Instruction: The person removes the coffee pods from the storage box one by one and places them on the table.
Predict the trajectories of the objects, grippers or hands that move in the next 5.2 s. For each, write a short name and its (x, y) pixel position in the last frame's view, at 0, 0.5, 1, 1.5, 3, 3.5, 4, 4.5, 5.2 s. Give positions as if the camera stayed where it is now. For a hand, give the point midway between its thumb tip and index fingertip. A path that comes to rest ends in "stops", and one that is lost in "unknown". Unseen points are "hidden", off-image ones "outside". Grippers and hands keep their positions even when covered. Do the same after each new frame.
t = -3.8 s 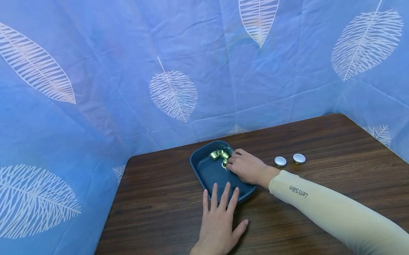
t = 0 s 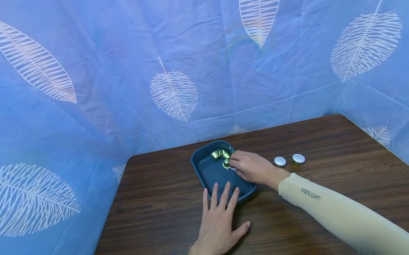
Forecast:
green coffee pod with silver lid: (234, 167) (235, 159) (238, 154) (251, 152) (284, 148) stops
right hand: (237, 169) (239, 163) (242, 159) (255, 155) (288, 152) (289, 153) (287, 151) (268, 150) (241, 157)

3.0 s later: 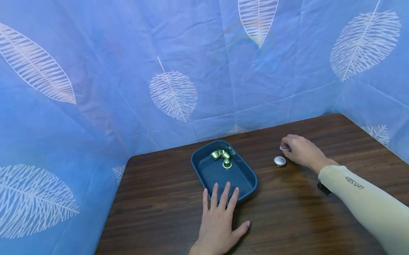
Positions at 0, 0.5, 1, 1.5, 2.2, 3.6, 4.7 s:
right hand: (288, 151) (289, 153) (287, 151) (268, 150) (241, 157) (227, 171) (230, 169)

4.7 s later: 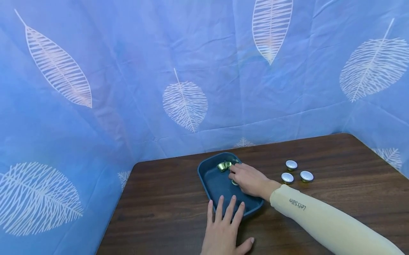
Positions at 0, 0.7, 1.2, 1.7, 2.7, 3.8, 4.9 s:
green coffee pod with silver lid: (235, 181) (236, 181) hidden hidden (244, 171) (276, 185) (281, 193)
right hand: (237, 181) (237, 181) (237, 181) (237, 180) (248, 176) (281, 190) (287, 199)

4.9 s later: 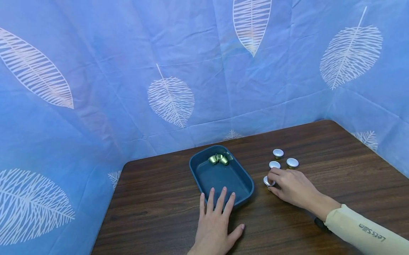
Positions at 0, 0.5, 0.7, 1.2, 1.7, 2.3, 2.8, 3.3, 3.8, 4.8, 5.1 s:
right hand: (274, 187) (275, 187) (274, 185) (270, 179) (254, 169) (239, 163) (230, 163) (220, 161) (220, 160) (222, 160) (224, 162)

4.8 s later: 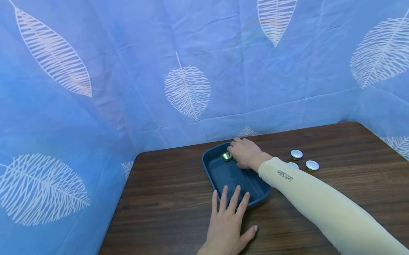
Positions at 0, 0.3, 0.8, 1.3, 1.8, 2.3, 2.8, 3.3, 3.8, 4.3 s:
green coffee pod with silver lid: hidden hidden hidden hidden (237, 163) (239, 156) (259, 151) (277, 161) (294, 174) (306, 182)
right hand: (236, 157) (238, 159) (239, 161) (242, 163) (239, 163) (241, 160) (263, 158) (282, 168) (299, 179) (313, 190)

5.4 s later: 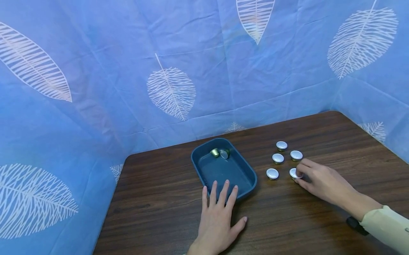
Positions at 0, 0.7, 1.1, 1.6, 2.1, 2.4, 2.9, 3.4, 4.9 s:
right hand: (302, 181) (300, 175) (288, 168) (262, 161) (240, 157) (235, 157) (230, 157) (227, 157) (216, 152)

